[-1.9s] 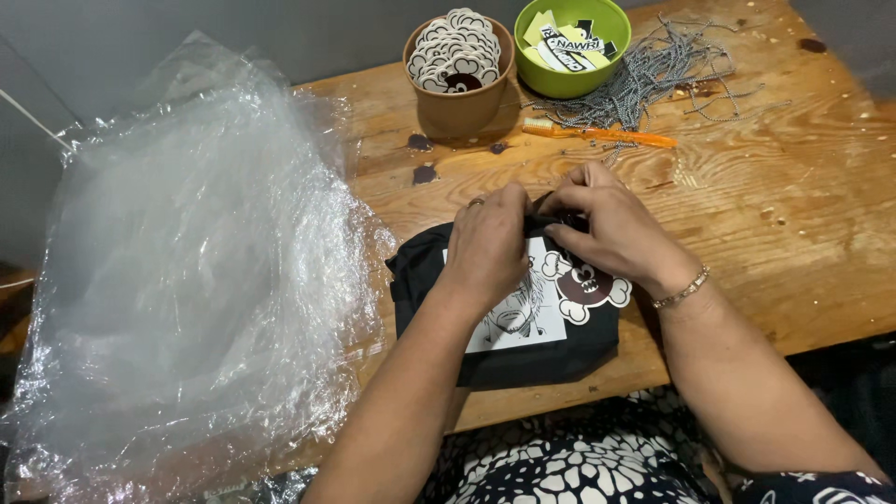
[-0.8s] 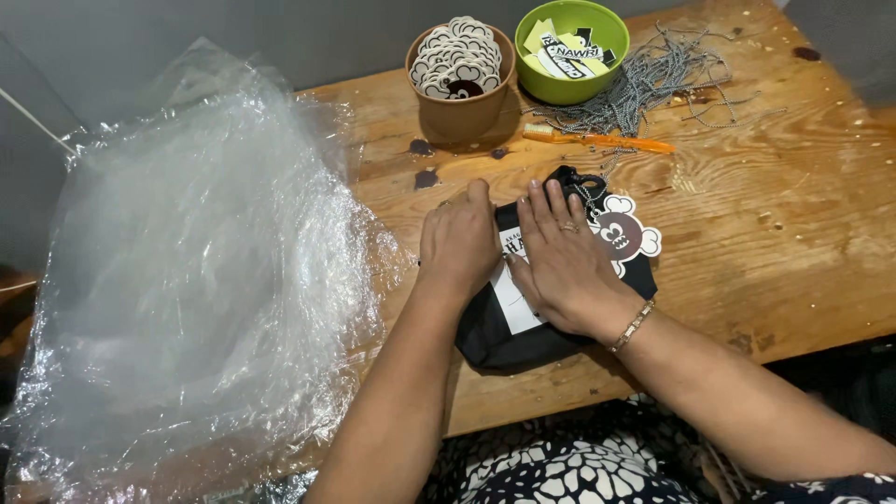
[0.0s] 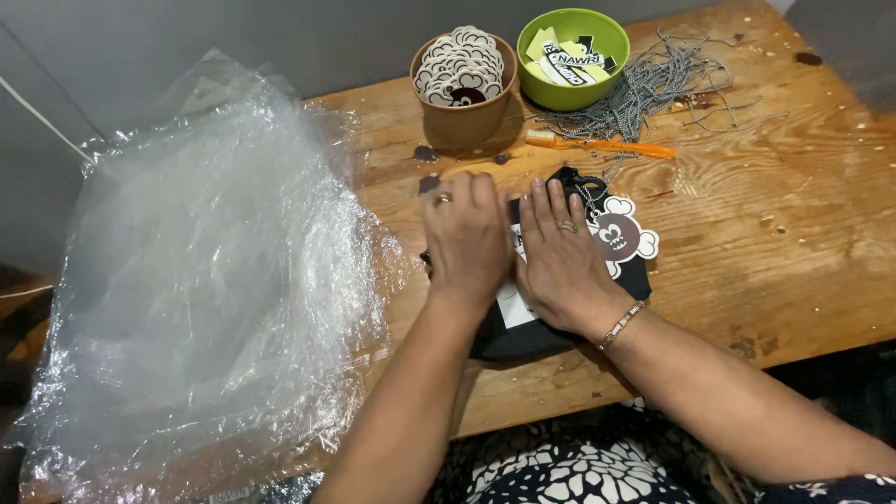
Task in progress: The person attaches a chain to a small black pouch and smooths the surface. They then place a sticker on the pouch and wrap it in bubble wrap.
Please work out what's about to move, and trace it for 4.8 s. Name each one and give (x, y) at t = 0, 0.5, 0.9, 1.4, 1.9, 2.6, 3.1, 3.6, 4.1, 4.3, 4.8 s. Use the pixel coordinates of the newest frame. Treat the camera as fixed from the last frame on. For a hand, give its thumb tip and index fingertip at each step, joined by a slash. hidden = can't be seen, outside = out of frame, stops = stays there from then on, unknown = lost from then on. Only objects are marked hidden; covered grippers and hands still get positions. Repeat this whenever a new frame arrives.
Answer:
black pouch with white print and skull tag: (538, 272) (534, 266) (533, 269) (526, 266) (528, 267) (525, 267) stops
left hand: (510, 190)/(489, 189) (558, 220)/(510, 187) (535, 207)/(509, 178) (559, 228)/(530, 191) (526, 201)/(502, 180) (541, 214)/(500, 184) (528, 219)/(504, 188) (515, 196)/(506, 187) (529, 201)/(509, 185) (525, 198)/(508, 180) (534, 220)/(503, 186)
right hand: (515, 261)/(525, 202) (523, 298)/(515, 206) (500, 289)/(503, 220) (573, 227)/(603, 171) (515, 279)/(520, 223) (485, 304)/(500, 274) (511, 326)/(525, 265) (507, 305)/(506, 284) (576, 256)/(595, 195) (535, 271)/(535, 233) (527, 294)/(527, 275)

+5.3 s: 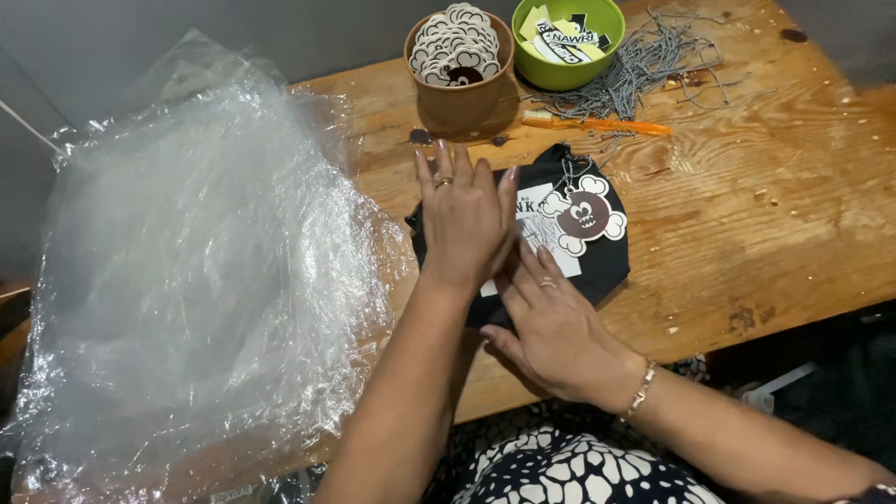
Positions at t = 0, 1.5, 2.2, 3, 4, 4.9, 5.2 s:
black pouch with white print and skull tag: (521, 239) (515, 226) stops
left hand: (520, 171)/(486, 162) (557, 203)/(500, 171) (521, 180)/(503, 162) (528, 176)/(486, 147) (540, 180)/(498, 159) (520, 168)/(482, 142) (522, 170)/(485, 142)
right hand: (476, 328)/(487, 268) (577, 244)/(594, 213) (517, 330)/(530, 259) (514, 245)/(511, 210) (573, 170)/(594, 143) (500, 265)/(510, 226) (489, 273)/(485, 232)

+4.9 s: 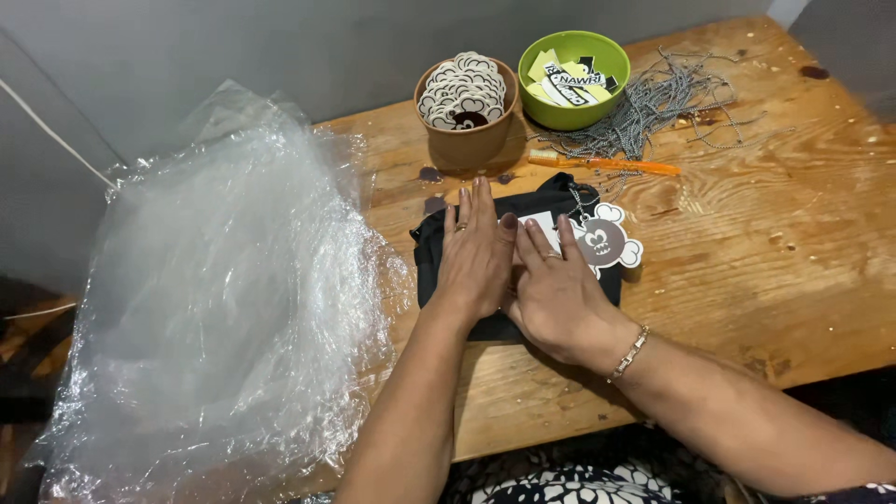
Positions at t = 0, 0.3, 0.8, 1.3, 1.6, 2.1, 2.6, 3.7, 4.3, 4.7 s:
left hand: (516, 212)/(485, 182) (517, 214)/(488, 183) (510, 209)/(486, 180) (557, 243)/(516, 198) (545, 245)/(492, 202) (523, 225)/(470, 198) (534, 228)/(491, 196) (504, 230)/(482, 203) (504, 223)/(475, 201) (502, 226)/(475, 197)
right hand: (501, 302)/(513, 263) (488, 311)/(488, 268) (512, 283)/(507, 234) (522, 296)/(506, 233) (523, 289)/(513, 231) (513, 285)/(511, 232) (554, 232)/(583, 210) (502, 289)/(501, 239) (483, 319)/(493, 259) (476, 320)/(490, 287)

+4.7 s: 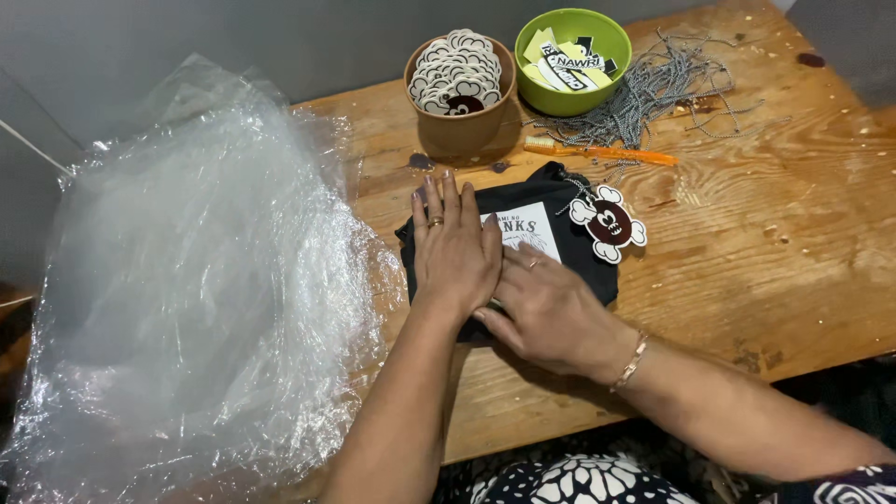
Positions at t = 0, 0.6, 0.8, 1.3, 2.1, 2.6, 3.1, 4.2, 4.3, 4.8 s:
black pouch with white print and skull tag: (510, 256) (509, 255) (509, 257) (506, 256) (507, 253) (507, 253) (510, 254) (524, 272) stops
left hand: (497, 220)/(467, 187) (501, 230)/(464, 188) (501, 232)/(466, 189) (500, 227)/(476, 193) (497, 227)/(475, 189) (511, 215)/(482, 194) (519, 225)/(489, 196) (528, 249)/(485, 189) (525, 250)/(485, 186) (540, 263)/(490, 206)
right hand: (472, 319)/(485, 284) (569, 198)/(602, 179) (570, 218)/(586, 185) (524, 257)/(533, 258) (487, 313)/(507, 312) (484, 317)/(504, 295) (511, 268)/(523, 266) (509, 205)/(508, 196) (502, 203)/(496, 194) (497, 197)/(487, 191)

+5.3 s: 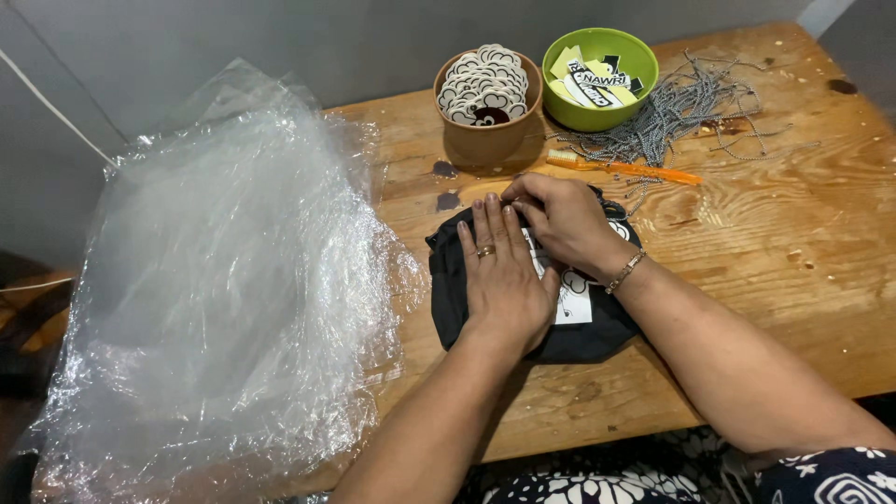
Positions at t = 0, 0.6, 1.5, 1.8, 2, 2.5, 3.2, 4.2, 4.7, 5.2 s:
left hand: (555, 270)/(508, 210) (508, 233)/(493, 212) (516, 250)/(505, 203) (520, 240)/(492, 199) (519, 239)/(493, 199) (521, 239)/(493, 198) (522, 237)/(490, 197) (523, 229)/(486, 196) stops
right hand: (513, 203)/(503, 194) (507, 208)/(495, 203) (514, 240)/(519, 199) (494, 247)/(508, 196) (494, 247)/(514, 195) (498, 249)/(518, 193) (505, 359)/(531, 270) (498, 374)/(528, 297) (492, 382)/(521, 305) (495, 383)/(512, 304)

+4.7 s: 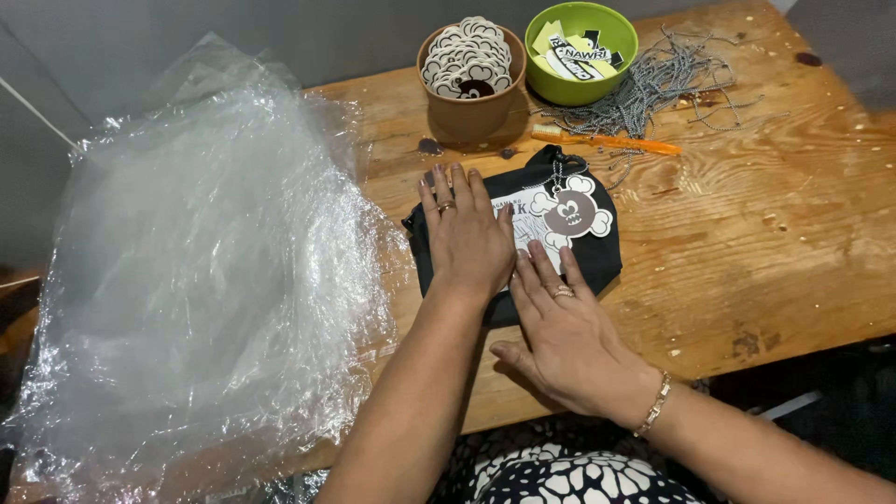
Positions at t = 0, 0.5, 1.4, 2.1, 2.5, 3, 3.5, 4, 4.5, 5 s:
black pouch with white print and skull tag: (515, 241) (514, 241) (515, 238) (512, 238) (515, 237) (515, 237) (515, 238) (516, 237) (528, 251) (529, 265)
left hand: (511, 205)/(473, 173) (508, 205)/(471, 169) (504, 187)/(471, 161) (517, 199)/(480, 165) (522, 198)/(482, 171) (518, 198)/(485, 172) (532, 211)/(483, 176) (505, 202)/(454, 174) (480, 221)/(435, 188) (482, 204)/(459, 194)
right hand: (486, 354)/(511, 278) (489, 353)/(502, 276) (478, 354)/(488, 277) (554, 254)/(572, 190) (537, 259)/(586, 201) (510, 283)/(523, 218) (516, 288)/(522, 219) (510, 281)/(528, 216) (554, 193)/(573, 147) (558, 223)/(578, 192)

